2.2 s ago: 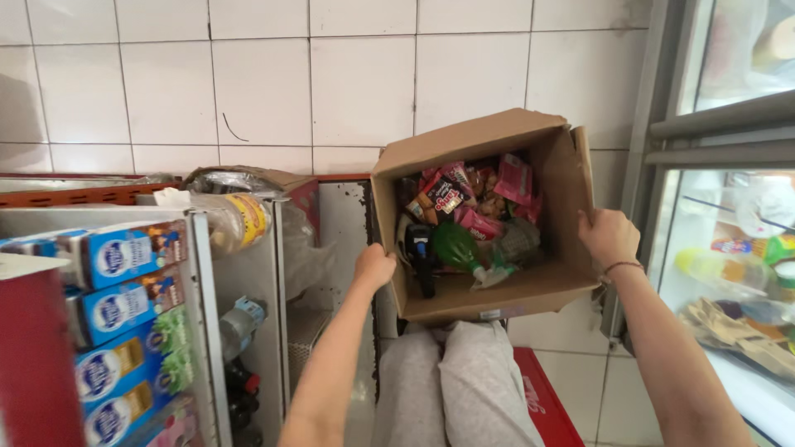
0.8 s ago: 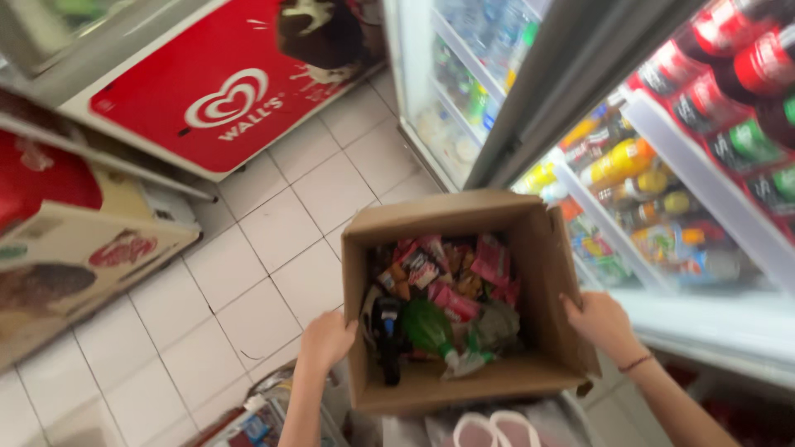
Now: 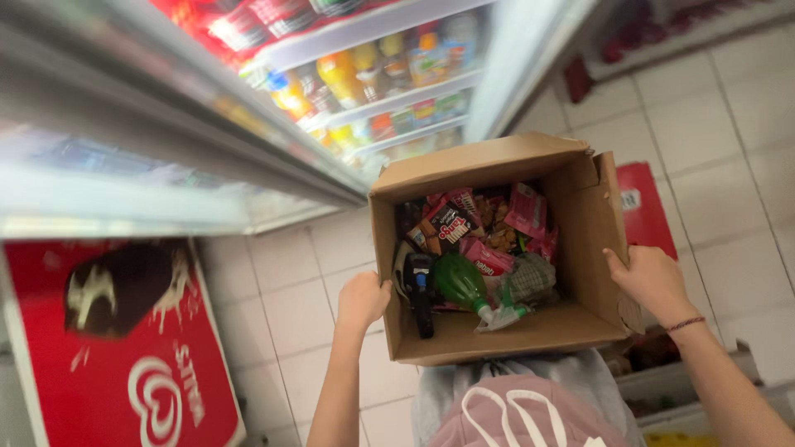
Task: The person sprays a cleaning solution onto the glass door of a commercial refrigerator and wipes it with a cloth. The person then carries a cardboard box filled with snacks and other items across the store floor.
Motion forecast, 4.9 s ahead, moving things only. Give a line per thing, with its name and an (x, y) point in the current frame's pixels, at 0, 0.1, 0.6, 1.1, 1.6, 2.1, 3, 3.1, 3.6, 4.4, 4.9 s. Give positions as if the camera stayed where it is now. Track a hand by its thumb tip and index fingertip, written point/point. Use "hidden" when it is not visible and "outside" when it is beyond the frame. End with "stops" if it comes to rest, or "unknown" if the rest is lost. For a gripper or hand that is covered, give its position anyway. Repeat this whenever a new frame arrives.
open cardboard box of snacks: (499, 252) (526, 249) (629, 258) (677, 252) (674, 242) (697, 212) stops
green spray bottle: (466, 286) (492, 281) (603, 247) (655, 225) (659, 215) (736, 226) outside outside outside (272, 158) (421, 206)
left hand: (389, 281)/(376, 291) (417, 265)/(403, 274) (562, 193)/(544, 191) (646, 168)/(629, 165) (648, 242)/(665, 246) (725, 238)/(745, 230) outside unknown
right hand: (606, 254)/(631, 274) (639, 265)/(660, 285) (741, 306)/(737, 325) (746, 320)/(732, 338) (759, 315)/(750, 336) (792, 261)/outside (652, 110)/outside (619, 86)/outside (333, 72)/outside (292, 232)/(307, 103) (409, 258)/(442, 169)

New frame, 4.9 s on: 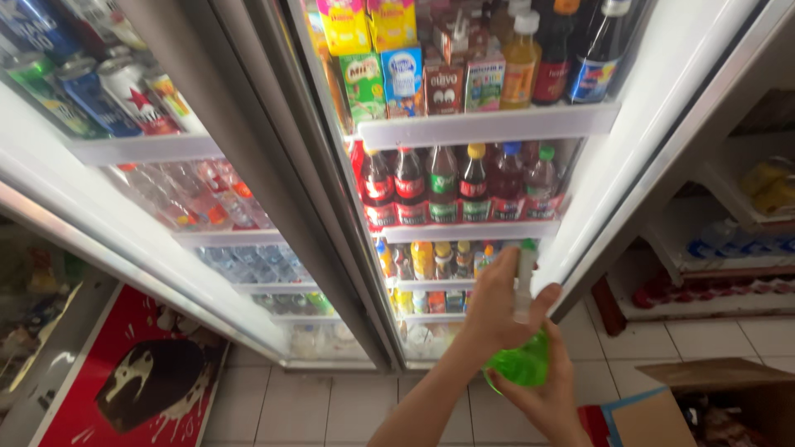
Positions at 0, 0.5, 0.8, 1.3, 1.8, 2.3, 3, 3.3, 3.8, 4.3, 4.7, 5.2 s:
green spray bottle: (522, 338) (472, 360) (504, 373) (457, 384) (427, 362) (300, 258) (15, 229) (43, 262) (165, 318) (149, 343) (183, 367) (257, 380)
left hand: (560, 289)/(534, 266) (485, 306)/(469, 294) (522, 325)/(505, 317) (456, 334)/(446, 330) (437, 333)/(418, 298) (235, 200)/(212, 176) outside outside (48, 268)/(61, 246) (71, 288)/(83, 274) (158, 311)/(164, 301) (252, 323)/(258, 322)
right hand: (494, 372)/(534, 316) (458, 397)/(482, 334) (483, 408)/(513, 355) (443, 419)/(460, 361) (408, 398)/(430, 342) (271, 318)/(289, 230) outside outside (139, 356)/(144, 279) (132, 367)/(131, 302) (202, 312)/(199, 289) (302, 282)/(304, 266)

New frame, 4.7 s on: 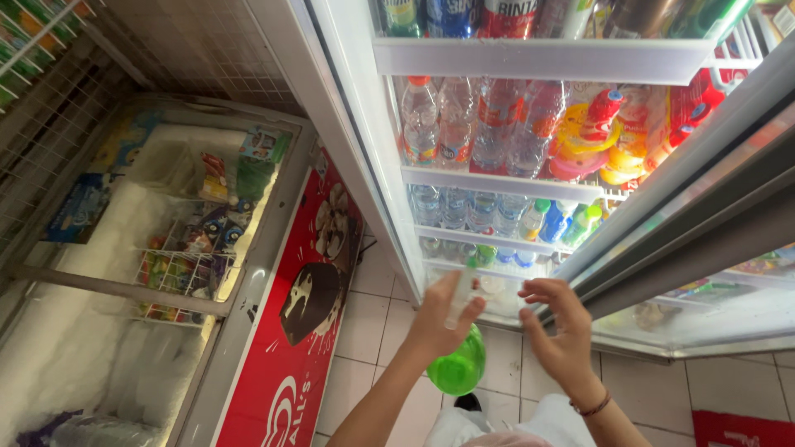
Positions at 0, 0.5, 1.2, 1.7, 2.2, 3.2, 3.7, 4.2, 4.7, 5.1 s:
green spray bottle: (457, 350) (514, 368) (508, 348) (632, 377) outside outside outside stops
left hand: (483, 297)/(474, 284) (535, 322)/(525, 318) (507, 305)/(498, 301) (640, 362)/(634, 336) outside outside outside outside outside outside
right hand: (521, 308)/(526, 283) (615, 296)/(619, 277) (627, 283)/(629, 268) (727, 367)/(736, 354) outside outside outside outside outside outside

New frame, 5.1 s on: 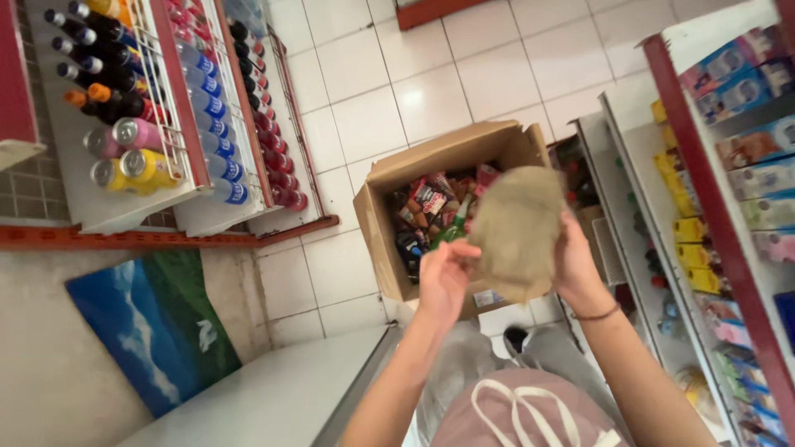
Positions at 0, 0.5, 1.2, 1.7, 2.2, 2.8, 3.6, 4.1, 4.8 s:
olive-brown cloth: (517, 232) (623, 359) outside outside outside outside hidden hidden hidden
left hand: (442, 246)/(465, 252) (643, 436)/(588, 358) outside outside outside unknown
right hand: (560, 213)/(550, 193) (647, 335)/(613, 317) outside outside outside outside outside unknown

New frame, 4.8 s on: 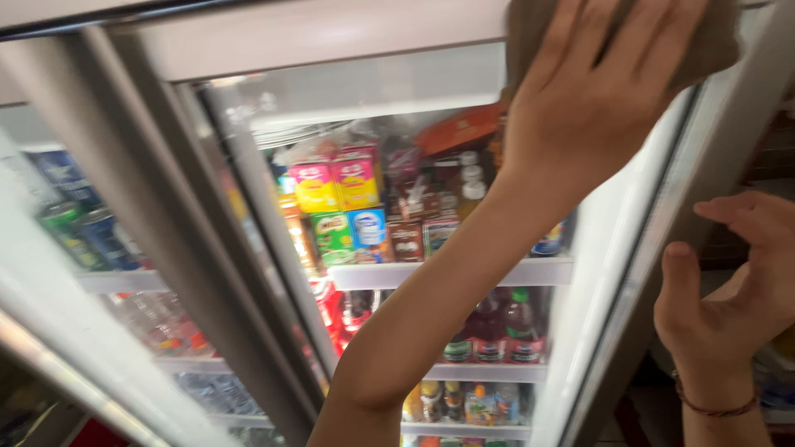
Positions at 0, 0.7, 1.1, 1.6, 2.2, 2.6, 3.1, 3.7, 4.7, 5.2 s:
olive-brown cloth: (621, 43) (619, 51) (558, 311) (531, 322) (476, 322) (404, 223) (353, 180) (417, 269) (487, 351) (504, 399)
left hand: (658, 61)/outside (598, 91)/(665, 40) (580, 329)/(617, 317) (554, 341)/(594, 328) (491, 324)/(524, 308) (413, 246)/(430, 212) (374, 218)/(368, 185) (428, 296)/(436, 274) (499, 367)/(528, 352) (520, 416)/(550, 404)
right hand: (681, 241)/(708, 225) (696, 247)/(722, 233) (687, 244)/(705, 231) (634, 266)/(646, 252) (547, 269)/(563, 255) (506, 268)/(510, 255) (497, 272)/(501, 260) (536, 314)/(546, 307) (612, 361)/(613, 350) (633, 383)/(631, 370)

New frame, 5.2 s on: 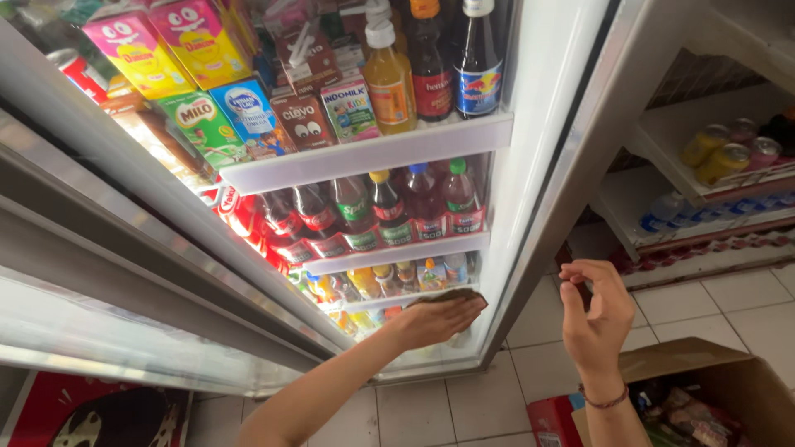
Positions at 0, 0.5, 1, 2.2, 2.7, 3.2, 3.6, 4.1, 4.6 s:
olive-brown cloth: (447, 305) (526, 266) (542, 229) (327, 276) (276, 261) (291, 267) (310, 281) (316, 210) (337, 173)
left hand: (462, 318)/(489, 304) (530, 285)/(565, 267) (550, 252)/(581, 228) (332, 289)/(352, 276) (296, 271)/(303, 253) (318, 284)/(314, 261) (324, 288)/(329, 276) (342, 225)/(335, 203) (354, 192)/(353, 177)
right hand: (566, 281)/(565, 269) (597, 298)/(595, 289) (580, 329)/(580, 320) (406, 340)/(405, 331) (355, 316)/(353, 307) (358, 277)/(357, 276) (377, 263)/(392, 244) (383, 274)/(398, 252) (394, 280)/(403, 257)

